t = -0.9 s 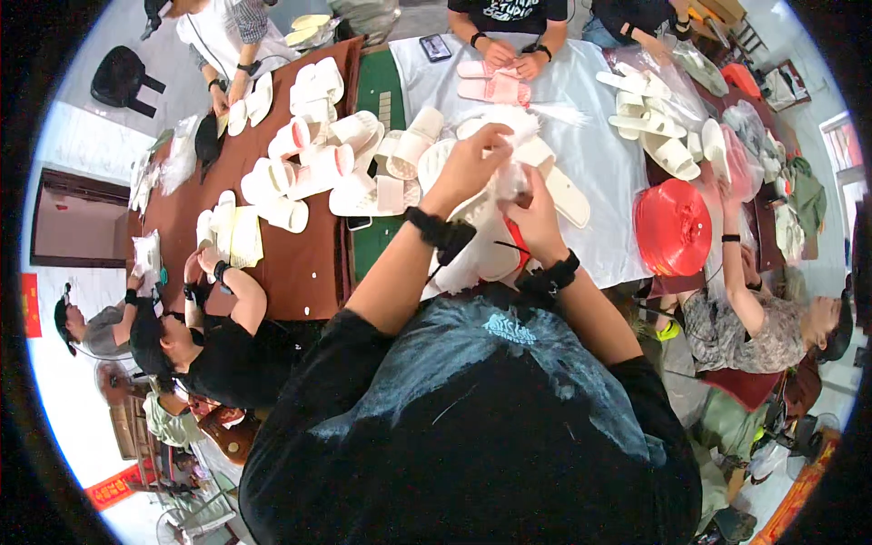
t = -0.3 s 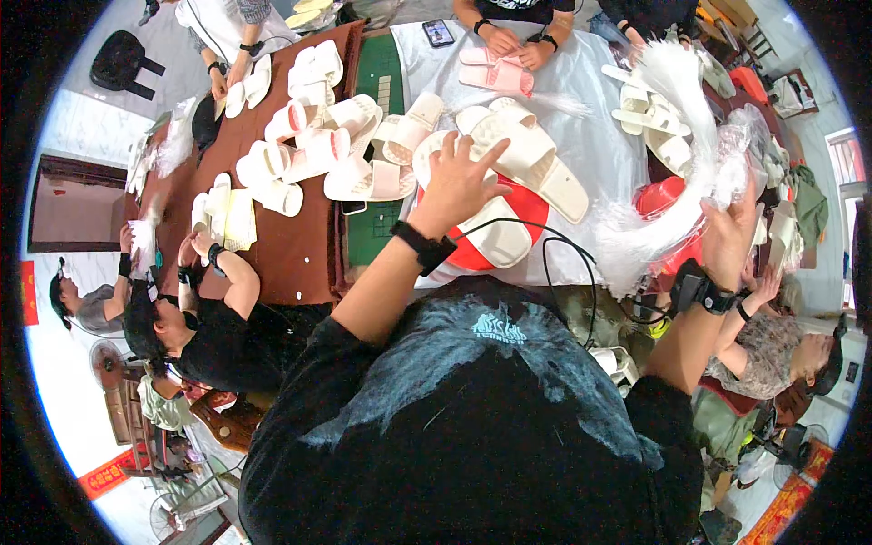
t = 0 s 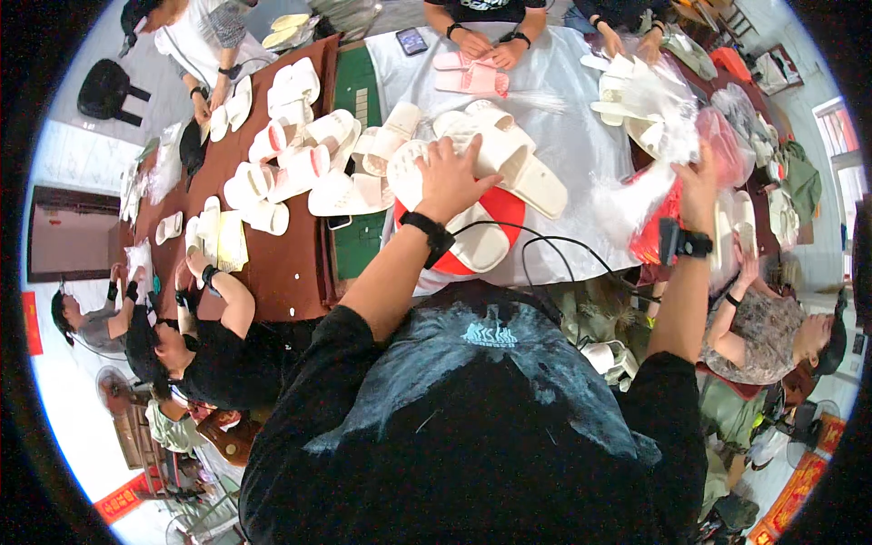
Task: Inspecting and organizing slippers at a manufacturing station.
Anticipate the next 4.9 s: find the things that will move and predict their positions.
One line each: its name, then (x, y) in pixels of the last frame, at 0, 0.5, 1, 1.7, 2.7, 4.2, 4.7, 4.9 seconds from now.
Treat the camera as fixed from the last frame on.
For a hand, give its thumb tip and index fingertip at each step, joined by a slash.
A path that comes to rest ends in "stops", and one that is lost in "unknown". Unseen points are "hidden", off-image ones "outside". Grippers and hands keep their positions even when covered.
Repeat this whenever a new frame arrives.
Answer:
bundle of white plastic ties: (670, 153) (557, 154) stops
large cream slipper: (514, 159) (519, 169) (504, 175) (474, 177) (486, 189) stops
large cream slipper: (452, 211) (448, 216) (435, 211) (435, 211) (435, 211) (435, 211) (432, 204) (431, 204)
left hand: (495, 179)/(478, 137) (461, 184)/(462, 138) (454, 180)/(466, 139) (378, 218)/(371, 181) (389, 295)/(387, 296) (385, 257)/(387, 246) (395, 220)/(401, 208) (403, 220)/(408, 210)
right hand: (675, 166)/(684, 133) (579, 194)/(590, 166) (595, 257)/(594, 246) (520, 241)/(523, 199) (523, 257)/(534, 222) (573, 214)/(576, 213) (570, 226)/(573, 224) (567, 227)/(569, 229)

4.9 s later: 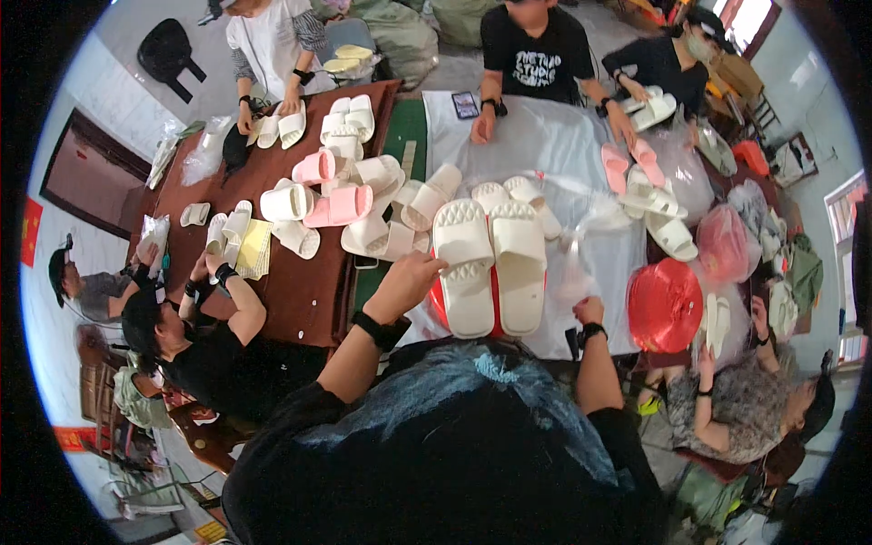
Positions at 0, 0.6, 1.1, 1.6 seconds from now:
right hand: (576, 308)/(577, 309) (574, 300)/(585, 292) (562, 291)/(569, 289) (565, 274)/(560, 273)

